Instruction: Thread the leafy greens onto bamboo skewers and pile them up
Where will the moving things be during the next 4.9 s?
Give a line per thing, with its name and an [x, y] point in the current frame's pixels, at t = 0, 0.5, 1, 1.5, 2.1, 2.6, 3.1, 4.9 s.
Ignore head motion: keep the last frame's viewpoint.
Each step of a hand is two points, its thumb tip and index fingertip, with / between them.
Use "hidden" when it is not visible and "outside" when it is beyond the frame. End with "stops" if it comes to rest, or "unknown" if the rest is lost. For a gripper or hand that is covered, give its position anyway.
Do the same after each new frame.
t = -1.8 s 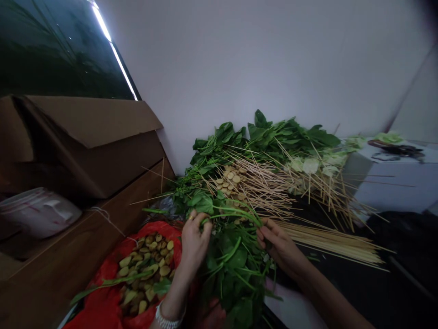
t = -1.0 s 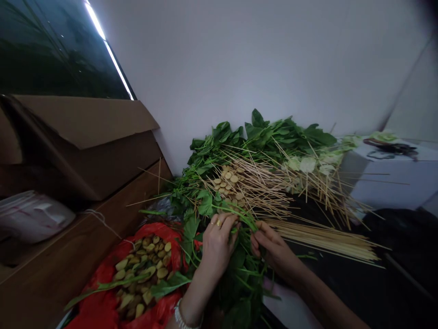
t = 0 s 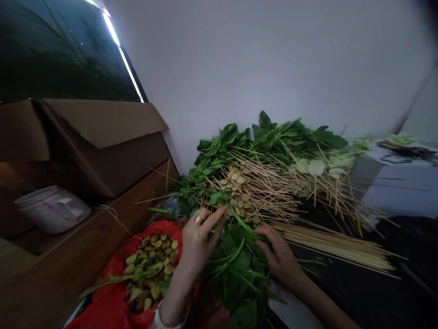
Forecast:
long leafy green stalk: [238, 219] [238, 226] [239, 230] [240, 235] [249, 239] [237, 243] [243, 214] [228, 246]
left hand: [220, 221]/[225, 207] [213, 224]/[219, 217] [214, 225]/[217, 228] [191, 211]/[194, 216] [246, 250]/[250, 242] [206, 216]/[211, 220] unknown
right hand: [258, 241]/[252, 236] [258, 238]/[253, 232] [255, 241]/[255, 236] [254, 245]/[254, 242] [252, 247]/[251, 253] [259, 236]/[254, 240] [273, 222]/[268, 221] [253, 251]/[238, 241]

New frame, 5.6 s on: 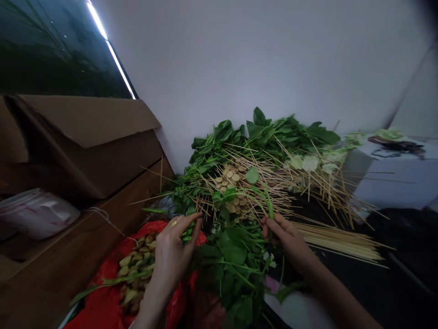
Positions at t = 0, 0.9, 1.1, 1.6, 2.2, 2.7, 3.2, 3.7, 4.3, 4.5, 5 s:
long leafy green stalk: [255, 192] [246, 203] [246, 207] [250, 206] [245, 211] [243, 214] [251, 207] [248, 209] [239, 222] [241, 226] [233, 224]
handful of green stem pieces: hidden hidden [193, 217] [194, 223] [220, 233] [240, 240] [199, 229] [215, 238] hidden hidden hidden
left hand: [201, 222]/[202, 215] [211, 215]/[214, 215] [201, 212]/[205, 216] [206, 215]/[206, 213] [246, 237]/[248, 233] [244, 235]/[247, 242] [215, 220]/[214, 225] [224, 225]/[229, 218] [241, 238]/[243, 235] [242, 240]/[241, 240] [210, 214]/[214, 220]
right hand: [265, 219]/[261, 224] [260, 224]/[257, 228] [256, 229]/[255, 236] [255, 229]/[253, 233] [250, 236]/[252, 242] [252, 237]/[249, 245] [256, 230]/[252, 235] [254, 233]/[250, 239] [250, 239]/[252, 251] [248, 242]/[251, 253] [251, 244]/[249, 252]

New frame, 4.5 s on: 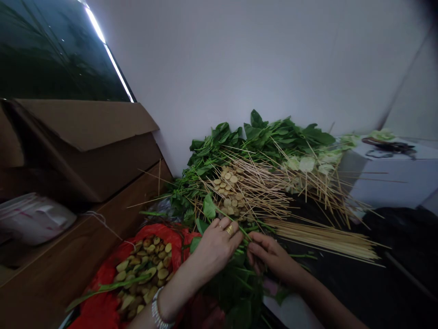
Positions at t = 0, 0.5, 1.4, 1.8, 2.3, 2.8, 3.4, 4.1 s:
long leafy green stalk: [239, 228] [230, 226] [232, 229] [230, 237] [241, 242] [246, 244] [246, 251] [268, 211]
handful of green stem pieces: hidden hidden [204, 234] [199, 239] [222, 243] [222, 236] [223, 230] hidden
left hand: [240, 242]/[239, 242] [208, 217]/[212, 222] [212, 226]/[217, 222] [207, 234]/[211, 235] [232, 233]/[232, 228] [242, 255]/[245, 248] [228, 230]/[232, 236] [260, 280]/[259, 244]
right hand: [246, 244]/[249, 255] [249, 245]/[247, 254] [250, 245]/[247, 251] [248, 248]/[249, 250] [248, 246]/[246, 246] [248, 249]/[246, 251] [251, 246]/[249, 249] [273, 213]/[265, 208]

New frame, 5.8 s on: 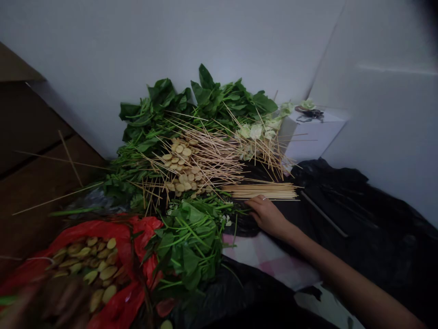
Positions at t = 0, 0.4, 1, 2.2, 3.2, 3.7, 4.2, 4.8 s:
handful of green stem pieces: hidden [142, 265] [207, 244] [206, 266] hidden hidden hidden hidden
bamboo skewer: hidden hidden hidden hidden [252, 217] [239, 229] [234, 219] [237, 214]
right hand: [252, 211]/[246, 207] [253, 212]/[251, 214] [232, 231]/[224, 213] [261, 203]/[255, 203] [223, 217]/[215, 212] [209, 234]/[213, 237] [210, 226]/[207, 230] [216, 212]/[211, 210]

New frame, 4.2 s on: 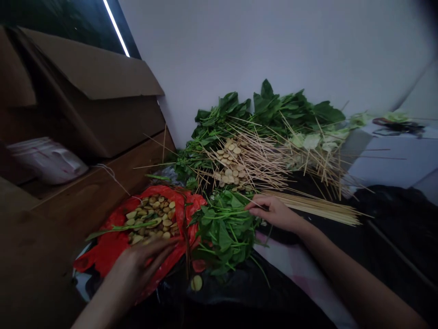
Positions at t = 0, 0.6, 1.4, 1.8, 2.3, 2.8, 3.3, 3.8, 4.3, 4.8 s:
bamboo skewer: [274, 211] [277, 207] [268, 211] [269, 211] [269, 211] [270, 211] [269, 217] [291, 201] [290, 202] [277, 202]
leafy green sprig: hidden [246, 201] [226, 194] [228, 194] [229, 194] [230, 195] [247, 201] [259, 194] [256, 195] [247, 201]
right hand: [249, 210]/[245, 213] [257, 200]/[252, 197] [256, 208]/[245, 199] [257, 207]/[246, 199] [258, 207]/[247, 200] [258, 207]/[247, 200] [253, 212]/[243, 206] [278, 187]/[272, 186] [275, 189]/[269, 187] [267, 196]/[261, 195]

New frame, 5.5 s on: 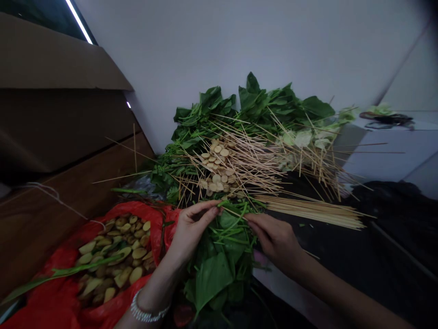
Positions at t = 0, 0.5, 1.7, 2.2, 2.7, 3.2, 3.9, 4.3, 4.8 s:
bamboo skewer: [267, 230] [266, 233] [271, 220] [300, 198] [296, 200] [295, 196] [265, 225] [264, 233] [265, 234]
leafy green sprig: [234, 226] [233, 228] [238, 220] [266, 191] [262, 194] [263, 190] [235, 239] [228, 239] [225, 242]
leafy green sprig: [220, 208] [221, 211] [236, 217] [265, 186] [260, 189] [261, 186] [233, 232] [230, 233] [228, 235]
broad green leaf: [212, 278] [212, 278] [212, 278] [212, 278] [226, 277] [199, 203] [202, 209] [209, 212] [218, 230]
left hand: [219, 209]/[219, 203] [219, 213]/[218, 208] [221, 213]/[223, 207] [215, 276]/[230, 271] [223, 256]/[225, 255] [208, 217]/[211, 192] [214, 205]/[216, 195] [224, 212]/[227, 203] [223, 213]/[228, 209]
right hand: [252, 225]/[240, 220] [251, 229]/[240, 224] [259, 215]/[252, 216] [285, 185]/[282, 186] [280, 187]/[278, 189] [283, 187]/[279, 188] [252, 224]/[249, 227] [244, 229]/[241, 231] [241, 230]/[240, 233]

